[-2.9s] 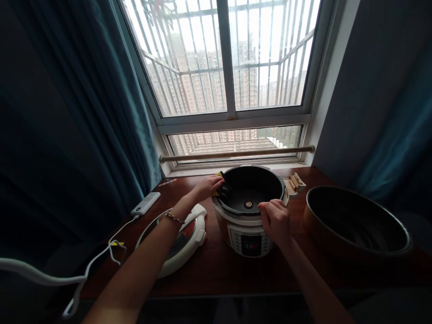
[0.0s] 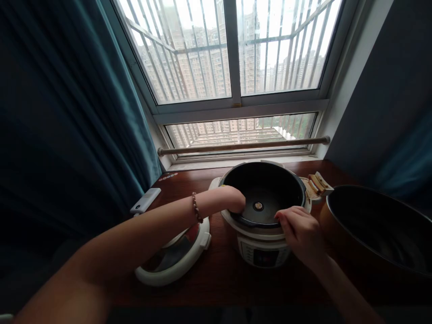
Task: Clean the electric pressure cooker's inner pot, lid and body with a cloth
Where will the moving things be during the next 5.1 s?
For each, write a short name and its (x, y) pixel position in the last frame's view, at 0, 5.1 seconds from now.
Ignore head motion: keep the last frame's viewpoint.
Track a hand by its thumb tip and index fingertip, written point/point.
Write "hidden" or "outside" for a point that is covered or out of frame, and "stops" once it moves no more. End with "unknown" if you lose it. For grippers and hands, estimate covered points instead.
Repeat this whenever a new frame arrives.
left hand: (255, 207)/(243, 209) (252, 198)/(256, 192)
right hand: (281, 215)/(278, 220) (277, 224)/(273, 225)

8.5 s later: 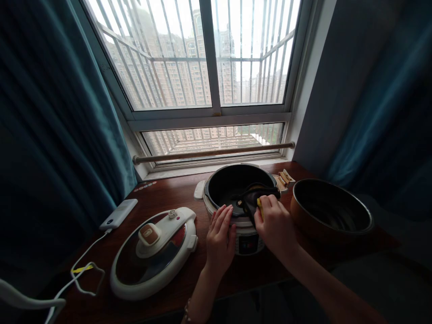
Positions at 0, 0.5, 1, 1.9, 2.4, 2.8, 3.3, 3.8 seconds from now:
yellow and dark grey cleaning cloth: (258, 202) (229, 206) (211, 185) (204, 193) (248, 224) (212, 233) (233, 243) (260, 271)
left hand: (232, 227)/(233, 208) (235, 224)/(233, 205) (204, 196)/(208, 186) (207, 208)/(207, 196) (251, 253)/(259, 235) (220, 248)/(219, 236) (234, 264)/(234, 252) (243, 273)/(254, 268)
right hand: (259, 209)/(258, 207) (259, 204)/(249, 200) (260, 213)/(255, 212) (260, 214)/(256, 213) (271, 217)/(261, 210) (286, 241)/(279, 233) (267, 259)/(261, 244) (279, 266)/(276, 258)

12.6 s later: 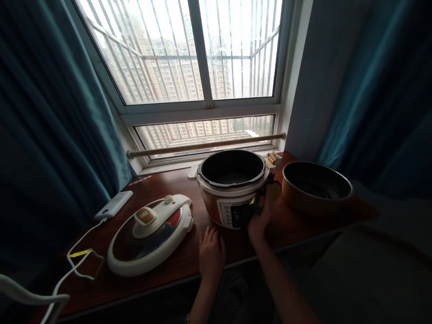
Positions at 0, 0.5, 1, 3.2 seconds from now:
yellow and dark grey cleaning cloth: hidden (239, 178) (272, 165) (263, 234)

